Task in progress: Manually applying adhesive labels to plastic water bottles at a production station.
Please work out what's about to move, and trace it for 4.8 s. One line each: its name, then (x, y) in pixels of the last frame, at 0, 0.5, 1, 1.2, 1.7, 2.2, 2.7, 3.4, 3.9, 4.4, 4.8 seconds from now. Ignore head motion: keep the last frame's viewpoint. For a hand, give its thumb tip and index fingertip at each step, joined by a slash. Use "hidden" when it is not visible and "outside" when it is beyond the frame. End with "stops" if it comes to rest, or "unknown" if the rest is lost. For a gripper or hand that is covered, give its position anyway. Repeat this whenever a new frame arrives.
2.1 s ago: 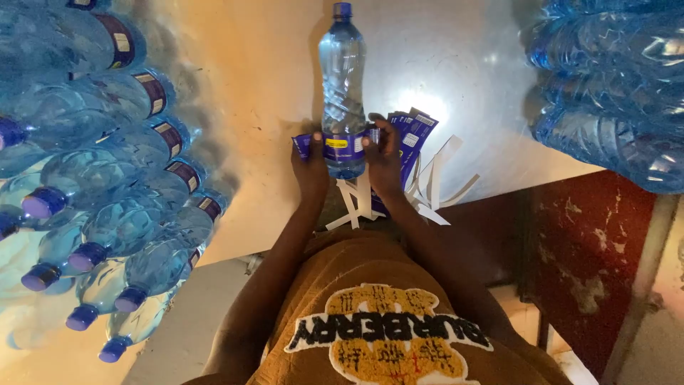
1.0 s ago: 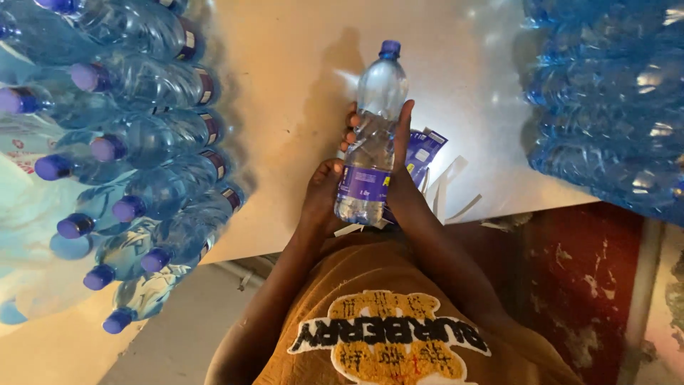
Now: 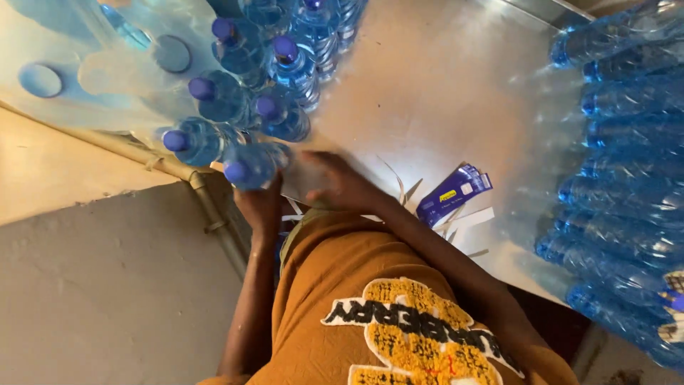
blue plastic water bottle: (256, 166) (241, 160) (250, 157) stops
blue plastic water bottle: hidden hidden hidden hidden hidden hidden hidden (629, 203) (629, 203) (550, 117) (450, 98)
purple adhesive label: hidden (443, 197) (460, 194) (479, 206) (481, 230) (514, 223) (531, 157) (541, 270) outside (567, 204) (515, 129)
left hand: (279, 174)/(252, 167) (279, 171)/(241, 150) (448, 179)/(444, 160) (522, 194)/(523, 202) (522, 226)/(528, 226) (513, 217)/(518, 218) (531, 138)/(540, 134) (544, 215)/(541, 224) (564, 221)/(569, 185) (556, 139)/(545, 117) (471, 104)/(438, 90)
right hand: (305, 203)/(302, 156) (476, 180)/(494, 171) (504, 192)/(504, 188) (532, 214)/(524, 214) (537, 232)/(530, 225) (521, 222)/(530, 222) (433, 299)/(440, 300) (558, 296)/(566, 291) outside (557, 261)/(565, 259) (539, 182)/(559, 153)

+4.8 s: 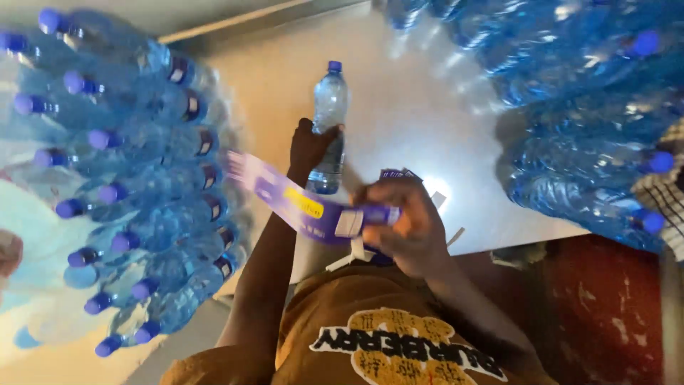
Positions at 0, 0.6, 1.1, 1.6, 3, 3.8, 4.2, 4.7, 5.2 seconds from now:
blue plastic water bottle: (328, 128) (342, 138) (342, 138) (341, 138) (341, 148) (166, 80) (164, 82) (162, 86) (159, 90)
purple adhesive label: (310, 205) (327, 177) (336, 177) (336, 175) (336, 192) (203, 106) (203, 99) (203, 89) (202, 79)
left hand: (342, 127)/(316, 126) (313, 169)/(309, 165) (319, 171)/(318, 180) (319, 164)/(320, 170) (313, 180)/(307, 173) (283, 194)/(278, 180) (284, 198)/(285, 189) (328, 201)/(326, 193) (379, 186)/(389, 179)
right hand: (364, 236)/(372, 192) (351, 182)/(361, 164) (363, 177)/(373, 167) (354, 172)/(366, 164) (374, 131)/(324, 134) (198, 86)/(205, 42) unknown

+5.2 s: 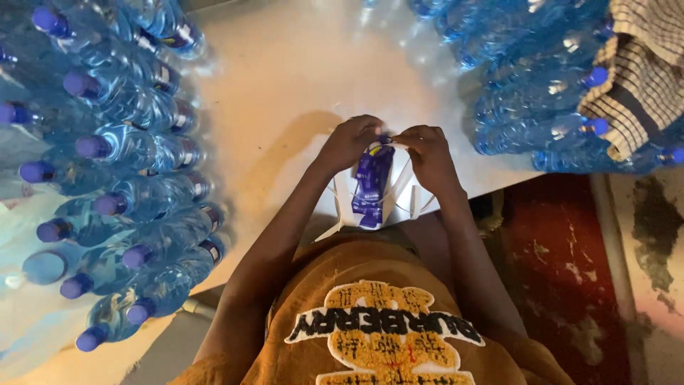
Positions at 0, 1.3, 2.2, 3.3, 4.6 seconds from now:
blue plastic water bottle: hidden hidden hidden (577, 116) (431, 55)
purple adhesive label: (376, 158) (446, 182) (438, 182) (482, 193) (455, 156)
left hand: (375, 135)/(382, 129) (442, 176)/(442, 181) (447, 173)/(450, 163) (378, 122)/(391, 125) (436, 78)/(428, 57)
right hand: (406, 147)/(394, 142) (458, 192)/(452, 182) (455, 180)/(453, 170) (543, 216)/(549, 213) (485, 185)/(507, 160)

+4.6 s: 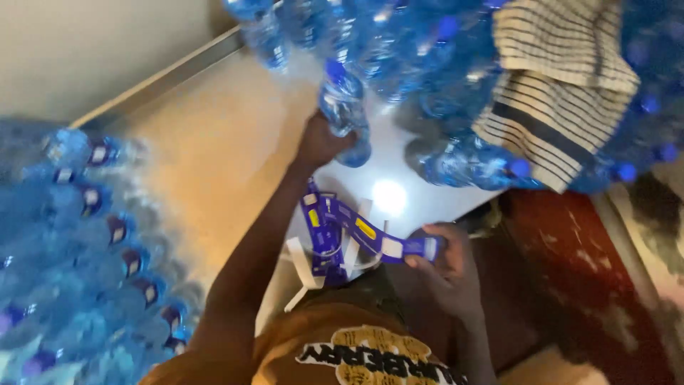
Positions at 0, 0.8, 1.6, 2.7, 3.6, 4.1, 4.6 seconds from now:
blue plastic water bottle: (345, 114) (249, 154) (249, 154) (235, 175) (225, 175) (109, 193) (80, 169)
purple adhesive label: (374, 235) (251, 194) (257, 193) (249, 212) (236, 228) hidden hidden
left hand: (358, 135)/(346, 113) (236, 192)/(236, 194) (237, 190)/(238, 194) (236, 211)/(246, 207) (215, 248)/(193, 231) (172, 200)/(122, 189) (148, 175)/(100, 189)
right hand: (410, 262)/(427, 230) (272, 182)/(282, 164) (285, 174)/(293, 164) (243, 215)/(244, 178) (243, 132)/(186, 157) (109, 226)/(101, 164) (226, 161)/(214, 144)

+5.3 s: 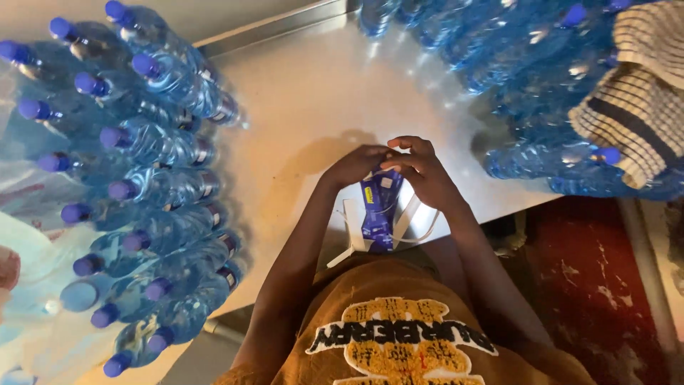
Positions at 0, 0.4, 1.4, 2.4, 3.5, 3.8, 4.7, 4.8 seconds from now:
purple adhesive label: (382, 173) (401, 166) (413, 160) outside (329, 140) (339, 147) (344, 143) (336, 143)
left hand: (388, 155)/(398, 153) (394, 146)/(397, 144) (390, 144)/(390, 132) (412, 166)/(393, 156) (341, 148)/(333, 142) (330, 147)/(326, 151) (331, 138)/(331, 142) (323, 139)/(325, 143)
right hand: (396, 164)/(383, 159) (422, 157)/(420, 154) (449, 244)/(447, 235) outside (355, 146)/(359, 133) (364, 149)/(372, 138) (360, 144)/(367, 138) (352, 141)/(356, 138)

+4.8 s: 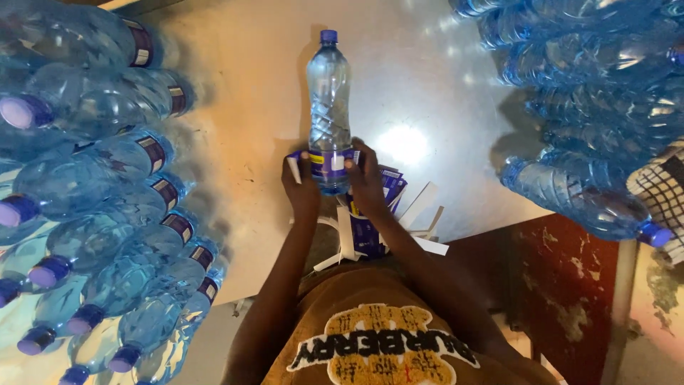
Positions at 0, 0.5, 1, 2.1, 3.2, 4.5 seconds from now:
blue plastic water bottle: (329, 111) (314, 127) (319, 139) (147, 164) (159, 173) (159, 173)
purple adhesive label: (326, 164) (312, 169) (318, 182) hidden (204, 162) (204, 162)
purple adhesive label: hidden hidden hidden hidden (389, 236) (451, 254)
left hand: (310, 150)/(313, 153) (293, 159)/(297, 159) (287, 172)/(283, 169) (203, 151)/(145, 157) (400, 221)/(410, 218) (430, 244)/(433, 230)
right hand: (346, 159)/(351, 146) (333, 177)/(334, 141) (356, 112)/(289, 111) (187, 193)/(166, 135) (416, 226)/(403, 226) (454, 292)/(458, 263)

